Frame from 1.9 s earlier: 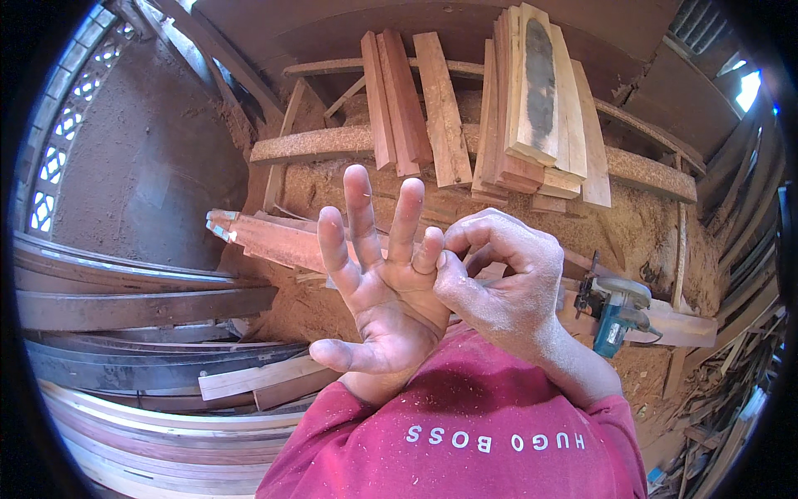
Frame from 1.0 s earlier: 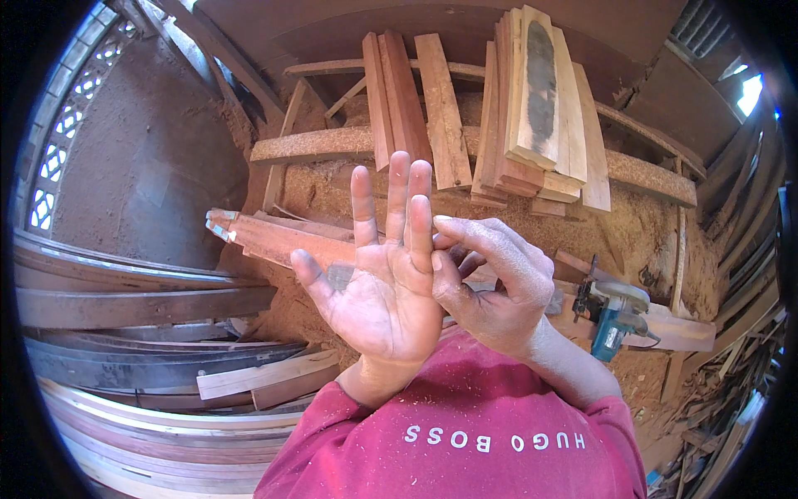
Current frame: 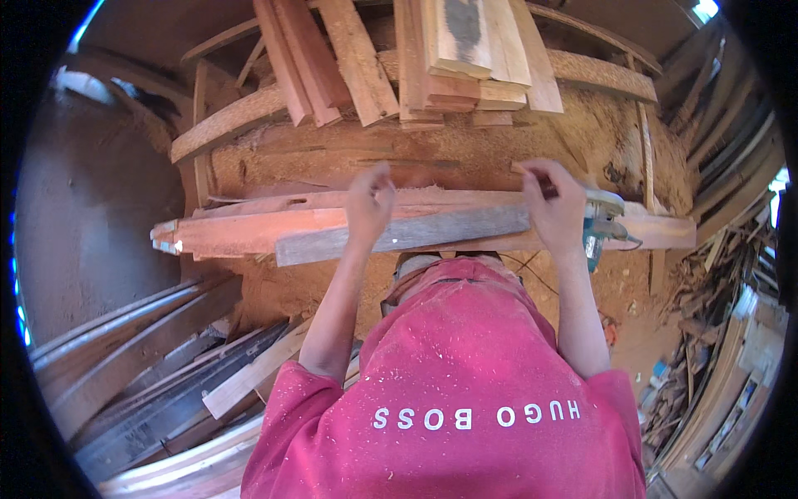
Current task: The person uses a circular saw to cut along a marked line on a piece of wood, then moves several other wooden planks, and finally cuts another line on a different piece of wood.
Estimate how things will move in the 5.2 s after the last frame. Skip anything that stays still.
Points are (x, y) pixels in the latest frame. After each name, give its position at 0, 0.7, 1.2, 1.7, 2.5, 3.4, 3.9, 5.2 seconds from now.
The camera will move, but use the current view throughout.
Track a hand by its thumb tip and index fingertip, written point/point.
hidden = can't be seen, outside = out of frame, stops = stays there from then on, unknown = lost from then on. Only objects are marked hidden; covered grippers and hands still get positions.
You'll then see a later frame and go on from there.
weathered grey plank: (405, 233) (456, 248) (580, 293) (753, 323) hidden hidden hidden hidden
left hand: (398, 193)/(381, 166) (392, 262)/(407, 228) (562, 345)/(571, 347) (683, 412)/(700, 423) (467, 267)/(467, 257) (384, 157)/(375, 145) (396, 154)/(383, 143) (389, 193)/(401, 165)
right hand: (528, 177)/(527, 167) (560, 299)/(569, 295) (497, 389)/(494, 384) (681, 331)/(682, 326) (500, 352)/(500, 351) (521, 372)/(524, 366) (563, 334)/(561, 330) (520, 346)/(522, 342)

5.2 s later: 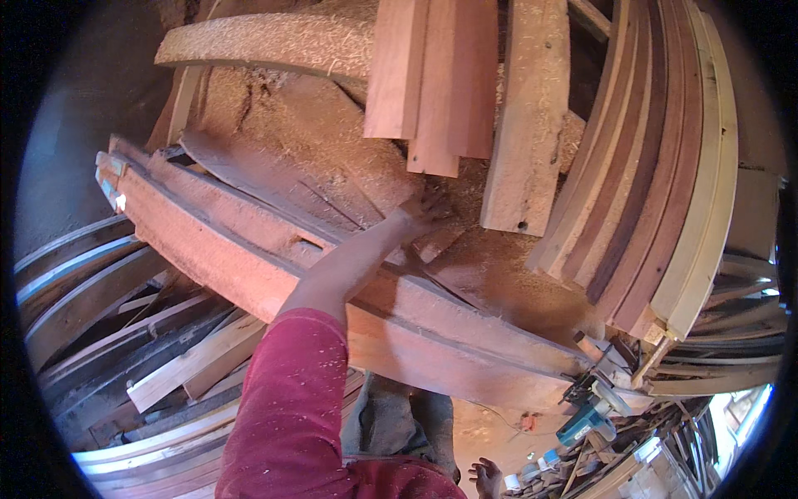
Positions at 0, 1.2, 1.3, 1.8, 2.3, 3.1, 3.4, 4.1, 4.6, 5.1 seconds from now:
long reddish plank: hidden hidden hidden hidden hidden (422, 104) (450, 74) (411, 167) (291, 291) (312, 322)
short sawdust-covered board: hidden (430, 199) (427, 198) (400, 200) (370, 170) stops
left hand: (416, 251)/(448, 223) (427, 207)/(439, 176) (412, 213)/(454, 179) (388, 228)/(444, 206) (358, 218)/(354, 196) (192, 259)/(188, 232) (194, 276)/(188, 261) (209, 256)/(212, 246) (192, 276)/(182, 255) (286, 286)/(259, 253)
right hand: (477, 464)/(478, 457) (463, 462)/(463, 456) (462, 462)/(463, 456) (435, 463)/(436, 457) (446, 449)/(446, 442) (461, 150)/(473, 132) (493, 105)/(510, 88) (431, 211)/(460, 214) (388, 383)/(397, 348) (441, 385)/(458, 355)

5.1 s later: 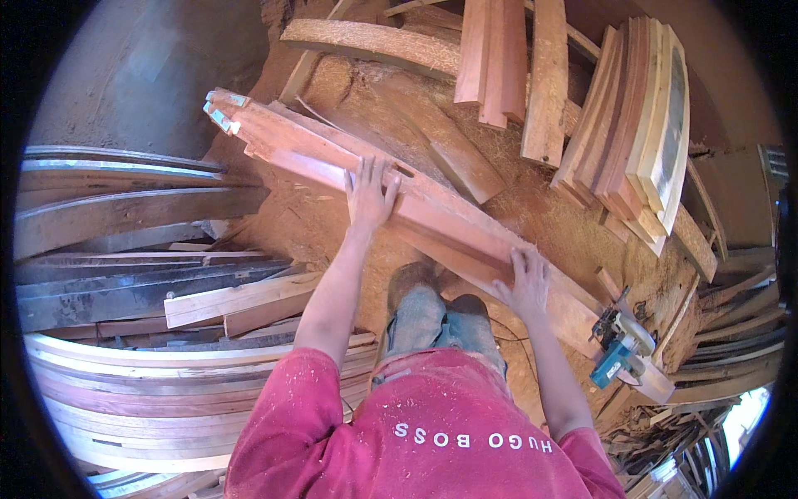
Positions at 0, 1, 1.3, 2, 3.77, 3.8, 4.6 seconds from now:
blue circular saw with guide fence: (621, 347) (621, 347) (621, 347) (621, 347) (515, 304) (506, 299) (439, 275)
long reddish plank: (409, 212) (389, 216) (355, 177) (327, 168) stops
left hand: (398, 181)/(383, 157) (421, 250)/(436, 233) (389, 204)/(402, 193) (317, 166)/(325, 154) (357, 229)/(353, 217) (357, 236)/(351, 222) (397, 225)/(390, 220)
right hand: (497, 286)/(512, 253) (510, 287)/(524, 275) (488, 274)/(499, 262) (506, 377)/(502, 376) (531, 354)/(537, 327) (517, 348)/(524, 320) (450, 315)/(450, 288)

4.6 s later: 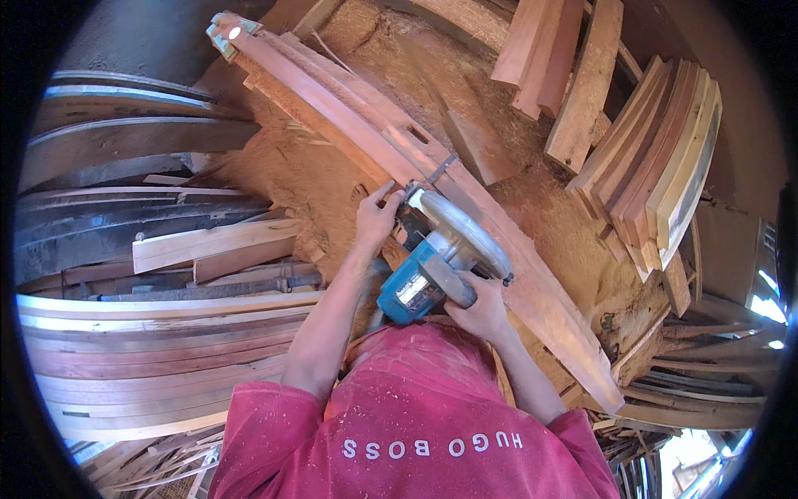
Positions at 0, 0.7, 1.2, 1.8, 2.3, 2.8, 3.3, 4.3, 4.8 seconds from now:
blue circular saw with guide fence: (439, 256) (439, 253) (437, 251) (432, 249) (424, 242) (415, 236) (407, 231) (383, 214) (372, 206)
left hand: (400, 193)/(392, 184) (395, 193)/(392, 186) (392, 191)/(390, 186) (386, 186)/(387, 182) (379, 179)/(380, 176) (371, 177)/(372, 173) (363, 170)/(365, 167) (342, 154)/(346, 150) (333, 147)/(337, 144)
right hand: (447, 304)/(451, 274) (443, 306)/(444, 284) (439, 303)/(441, 282) (435, 301)/(436, 278) (427, 293)/(427, 271) (410, 285)/(413, 264) (399, 277)/(403, 256) (371, 259)/(376, 237) (356, 250)/(362, 226)

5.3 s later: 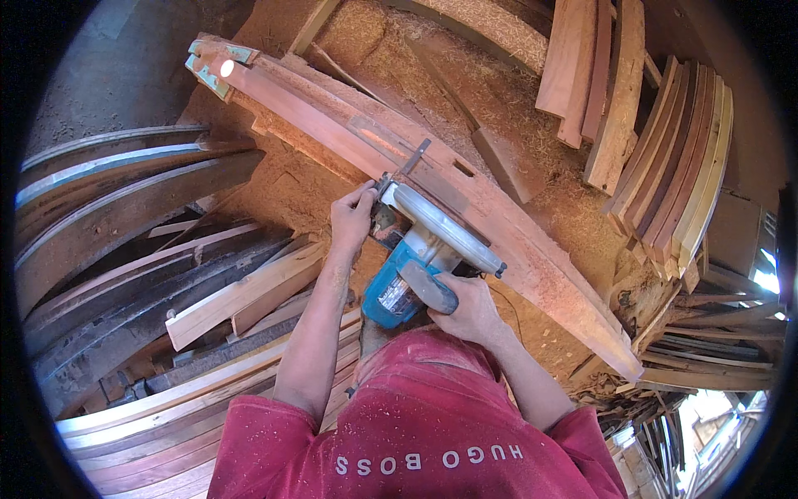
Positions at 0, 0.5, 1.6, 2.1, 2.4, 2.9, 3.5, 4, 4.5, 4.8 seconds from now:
blue circular saw with guide fence: (424, 251) (412, 244) (380, 223) (371, 219) (364, 214) (351, 204) (332, 196) (314, 184) (297, 172) (288, 166)
right hand: (430, 310)/(430, 285) (414, 303)/(417, 278) (381, 287)/(386, 260) (371, 279)/(371, 251) (363, 274)/(363, 246) (348, 265)/(348, 237) (320, 254)/(329, 231) (302, 241)/(308, 217) (287, 227)/(288, 201) (272, 218)/(277, 193)

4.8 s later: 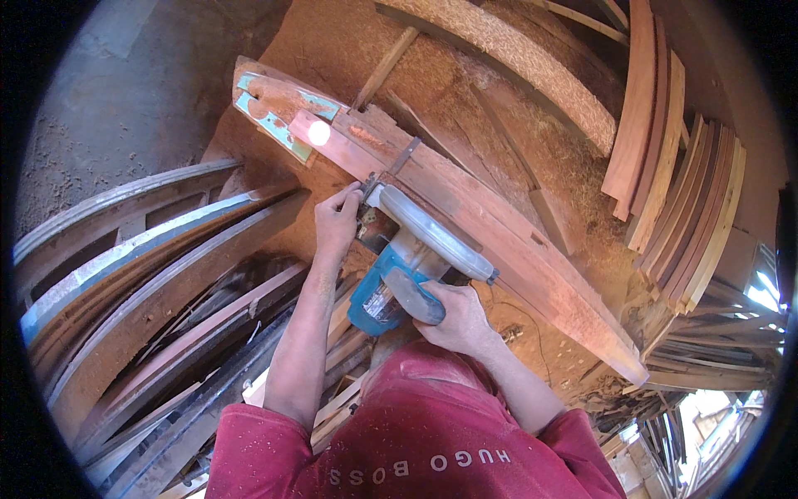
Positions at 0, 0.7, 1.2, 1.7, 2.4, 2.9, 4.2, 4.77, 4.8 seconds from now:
blue circular saw with guide fence: (410, 257) (389, 242) (373, 230) (352, 217) (328, 199) (313, 190) (242, 101) (594, 396) (591, 401)
left hand: (356, 192)/(356, 184) (338, 179)/(339, 172) (323, 169)/(325, 164) (305, 159)/(309, 154) (286, 145)/(291, 142) (273, 139)/(279, 135) (141, 130)/(133, 109) (485, 291)/(487, 257) (495, 297)/(503, 266)
right hand: (416, 319)/(416, 293) (392, 308)/(393, 277) (372, 296)/(376, 269) (349, 283)/(353, 254) (319, 260)/(324, 235) (298, 251)/(305, 217) (258, 205)/(252, 146) (572, 422)/(585, 416) (569, 424)/(582, 418)

